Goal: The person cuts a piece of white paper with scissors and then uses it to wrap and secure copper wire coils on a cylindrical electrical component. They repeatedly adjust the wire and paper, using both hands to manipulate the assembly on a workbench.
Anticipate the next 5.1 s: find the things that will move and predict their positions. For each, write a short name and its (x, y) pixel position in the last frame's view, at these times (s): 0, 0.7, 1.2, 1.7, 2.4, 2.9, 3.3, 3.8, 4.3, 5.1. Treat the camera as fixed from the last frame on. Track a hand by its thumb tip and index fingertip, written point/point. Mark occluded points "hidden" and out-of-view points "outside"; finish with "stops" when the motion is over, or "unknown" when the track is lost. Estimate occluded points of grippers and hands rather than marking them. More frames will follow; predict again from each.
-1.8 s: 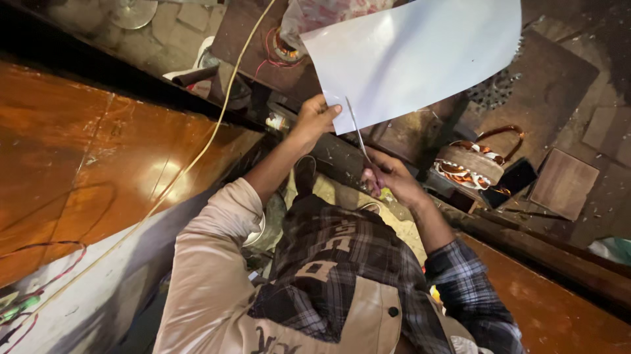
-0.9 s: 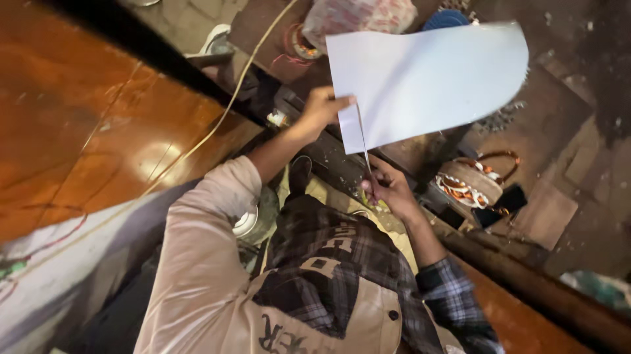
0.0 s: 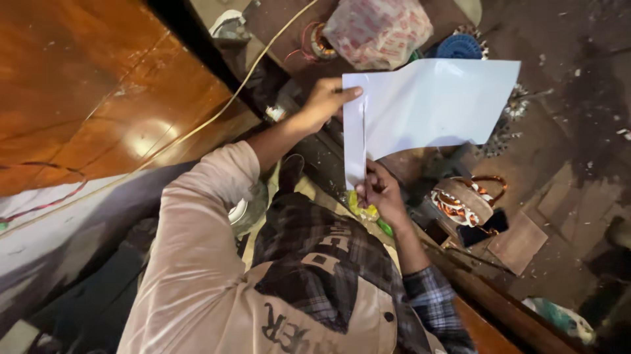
large white paper sheet: (430, 106) (429, 114) (417, 117) (335, 148) hidden hidden hidden hidden hidden hidden
metal scissors: (366, 157) (367, 155) (377, 170) (370, 198) (356, 198) (346, 198) (370, 176) (397, 174) (434, 147) (384, 159)
white paper strip: hidden hidden hidden hidden hidden hidden hidden (372, 181) (344, 155) (378, 99)
left hand: (358, 94)/(363, 93) (365, 113)/(366, 116) (349, 137)/(345, 134) (339, 117)/(335, 113) (328, 116)/(328, 106) (322, 119)/(325, 107) (332, 173)/(352, 156) (370, 197)/(381, 176) (394, 155)/(405, 148) (403, 123)/(406, 115)
right hand: (359, 185)/(363, 160) (362, 177)/(364, 153) (369, 195)/(375, 175) (368, 209)/(380, 192) (367, 199)/(379, 184) (338, 216)/(348, 199) (356, 181)/(374, 166) (384, 184)/(399, 164) (405, 160)/(425, 150) (369, 166)/(382, 155)

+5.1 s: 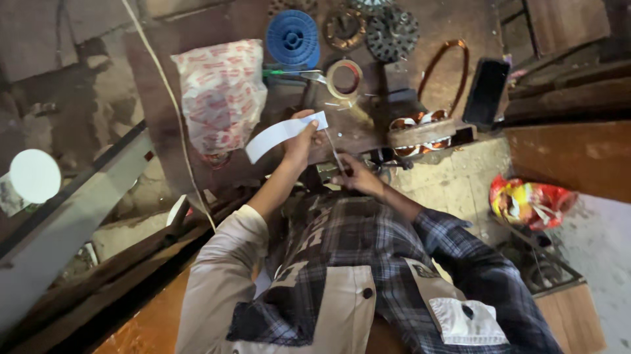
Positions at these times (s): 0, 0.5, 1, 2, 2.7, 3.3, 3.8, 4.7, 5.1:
metal scissors: (337, 159) (342, 149) (344, 151) (340, 151) (341, 153) (359, 148) (363, 143) (351, 138) (350, 139)
white paper strip: (283, 131) (300, 131) (293, 136) (298, 130) (290, 126) (275, 108) stops
small white paper piece: hidden hidden hidden (333, 125) (333, 127) (340, 121) (345, 117) (344, 122) (337, 121)
left hand: (316, 123)/(313, 113) (330, 126)/(324, 116) (323, 127)/(321, 118) (323, 129)/(320, 120) (313, 116)/(314, 112) (338, 121)/(339, 107) (336, 112)/(341, 103) (339, 124)/(341, 118) (334, 121)/(337, 115)
right hand: (332, 179)/(334, 156) (337, 171)/(335, 152) (336, 175)/(336, 155) (336, 177)/(338, 152) (332, 176)/(335, 147) (344, 171)/(350, 150) (350, 170)/(357, 155) (337, 170)/(348, 140) (334, 169)/(345, 142)

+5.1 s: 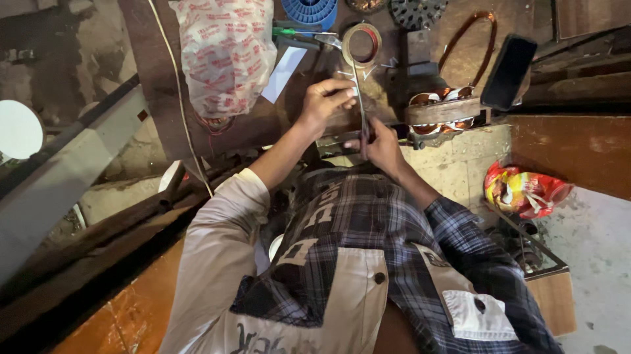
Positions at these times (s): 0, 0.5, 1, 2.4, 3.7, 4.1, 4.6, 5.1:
metal scissors: (362, 112) (348, 91) (347, 104) stops
small white paper piece: (353, 91) (360, 105) (373, 137) hidden hidden hidden hidden hidden
cylindrical motor stator with copper windings: (443, 110) (443, 110) (443, 110) (445, 108) (428, 101) stops
left hand: (350, 91)/(353, 84) (356, 104)/(359, 98) (373, 138)/(379, 129) (429, 124)/(441, 68) (414, 83)/(425, 73) (422, 91)/(436, 87) (412, 99)/(417, 98) (429, 82)/(421, 88)
right hand: (346, 144)/(359, 115) (355, 129)/(368, 105) (378, 149)/(388, 136) (437, 137)/(440, 132) (436, 145)/(443, 131) (427, 152)/(440, 127) (434, 145)/(433, 137) (447, 135)/(482, 128)

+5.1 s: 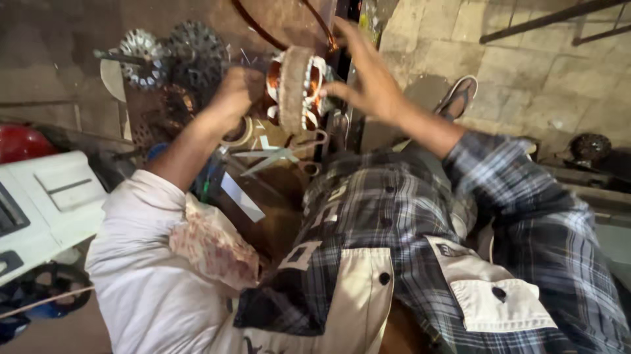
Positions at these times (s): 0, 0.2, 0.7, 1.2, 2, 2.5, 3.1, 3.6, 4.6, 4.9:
cylindrical motor stator with copper windings: (295, 89) (293, 90) (293, 93) (288, 92) (294, 89) (299, 86) (290, 98) (315, 98) (306, 97) (305, 98)
left hand: (271, 86)/(274, 97) (269, 91)/(271, 97) (253, 95)/(262, 92) (269, 120)/(271, 96) (263, 109)/(281, 120) (241, 103)/(273, 70) (244, 54)/(279, 60) (289, 65)/(299, 69) (280, 70)/(290, 99) (285, 70)/(280, 107)
right hand: (328, 95)/(335, 43) (320, 92)/(310, 54) (354, 99)/(345, 75) (420, 26)/(417, 3) (337, 118)/(356, 75) (348, 151)/(346, 139) (340, 118)/(347, 80) (362, 118)/(370, 87) (351, 68)/(351, 93) (354, 62)/(352, 87)

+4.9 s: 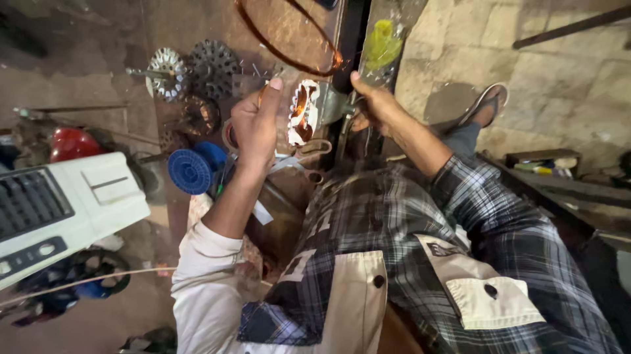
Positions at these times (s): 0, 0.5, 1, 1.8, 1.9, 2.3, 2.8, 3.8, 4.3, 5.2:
copper wire coil loop: (289, 32) (289, 32) (289, 32) (276, 14) outside outside (503, 26) (456, 153) (452, 139) (408, 170)
left hand: (274, 85)/(270, 118) (287, 173)/(269, 160) (310, 178)/(300, 168) (311, 175)/(304, 165) (315, 174)/(309, 166) (369, 174)/(368, 165) (508, 110)/(503, 90) (429, 151)/(437, 129) (436, 106)/(438, 116) (384, 145)/(386, 162)
right hand: (354, 73)/(353, 98) (376, 76)/(361, 88) (359, 18)/(365, 32) (334, 23)/(328, 13) (349, 3)/outside outside (486, 118)/(489, 106) (503, 183)/(493, 191) (457, 193)/(460, 180) (406, 156)/(408, 136)

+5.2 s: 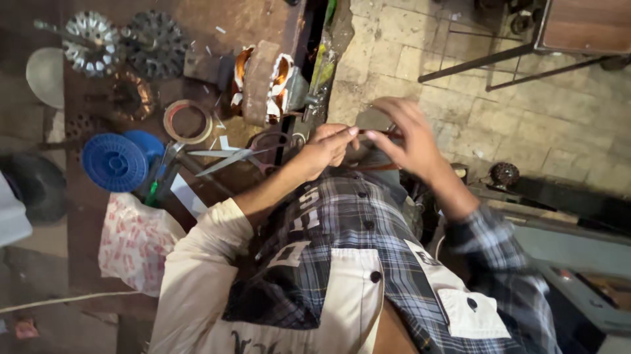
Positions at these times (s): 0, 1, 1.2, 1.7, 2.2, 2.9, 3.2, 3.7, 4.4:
copper wire coil loop: (377, 150) (356, 147) (339, 149) (294, 155) (301, 106) (336, 117) (324, 111) (329, 107) (332, 109)
left hand: (352, 129)/(352, 146) (335, 126)/(337, 144) (327, 141)/(330, 153) (275, 147)/(290, 147) (232, 78)/(241, 82) (240, 76)/(246, 77) (235, 79)/(239, 69) (238, 75)/(241, 67) (242, 77)/(244, 67)
right hand: (377, 135)/(378, 117) (365, 133)/(365, 111) (334, 171)/(330, 128) (296, 176)/(296, 140) (294, 121)/(307, 80) (295, 86)/(292, 75) (291, 86)/(290, 75) (293, 87)/(292, 73) (295, 90)/(293, 74)

